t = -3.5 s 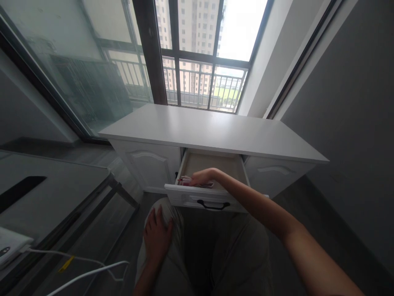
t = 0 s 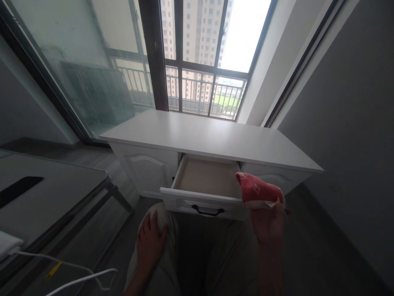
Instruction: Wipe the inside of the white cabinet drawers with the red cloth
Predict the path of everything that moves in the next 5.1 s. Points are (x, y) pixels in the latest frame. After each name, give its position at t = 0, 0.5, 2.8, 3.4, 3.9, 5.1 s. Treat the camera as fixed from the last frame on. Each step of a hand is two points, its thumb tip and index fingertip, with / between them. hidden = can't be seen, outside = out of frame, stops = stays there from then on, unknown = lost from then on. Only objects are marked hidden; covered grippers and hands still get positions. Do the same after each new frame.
red cloth: (259, 192) (290, 214) (274, 213) (277, 214) (274, 215) (272, 214)
white drawer with black handle: (207, 191) (207, 191) (209, 180) (210, 168) stops
left hand: (163, 224)/(155, 212) (161, 225)/(154, 213) (217, 192)/(215, 193) (218, 172)/(216, 172) (218, 171)/(215, 172) (166, 235)/(164, 246)
right hand: (277, 199)/(271, 190) (309, 227)/(298, 204) (288, 226)/(288, 213) (290, 228)/(288, 215) (279, 227)/(282, 211) (282, 226)/(279, 211)

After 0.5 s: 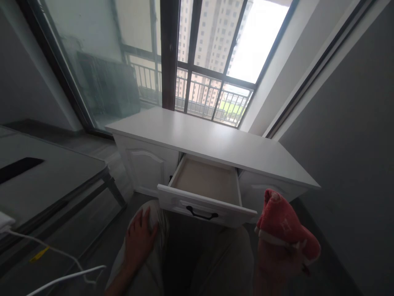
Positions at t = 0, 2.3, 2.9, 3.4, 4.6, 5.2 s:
red cloth: (284, 224) (269, 221) (272, 223) (269, 224) (267, 223) (263, 220)
white drawer with black handle: (204, 194) (207, 183) (209, 171) stops
left hand: (155, 221)/(149, 209) (214, 195)/(212, 196) (217, 175)/(214, 175) (217, 175)/(214, 175) (159, 232)/(156, 244) (182, 211)/(179, 216)
right hand: (302, 239)/(294, 215) (282, 236)/(283, 223) (284, 238)/(283, 225) (273, 236)/(277, 221) (276, 236)/(273, 221) (270, 231)/(268, 216)

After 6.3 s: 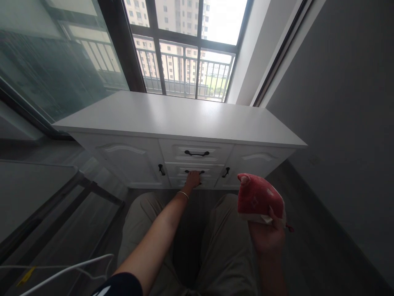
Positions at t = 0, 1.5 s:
red cloth: (260, 198) (240, 196)
white drawer with black handle: (195, 171) (191, 192)
left hand: (202, 180)/(200, 174) (200, 222)/(201, 210)
right hand: (269, 209)/(266, 197) (249, 204)/(246, 192)

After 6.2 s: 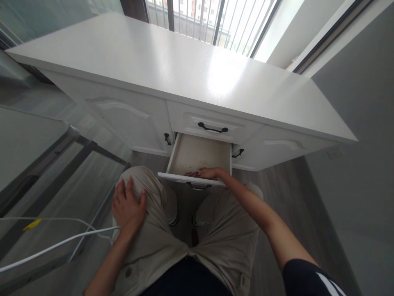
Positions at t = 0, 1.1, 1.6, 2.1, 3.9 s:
red cloth: (193, 173) (218, 146) (218, 158) (213, 175) (181, 142)
right hand: (196, 180)/(192, 179) (218, 149)/(214, 141) (216, 166)/(212, 163) (216, 180)/(217, 182) (177, 130)/(179, 135)

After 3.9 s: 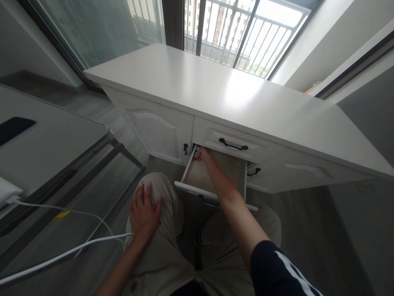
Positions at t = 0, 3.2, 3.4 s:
red cloth: (198, 154) hidden (234, 190)

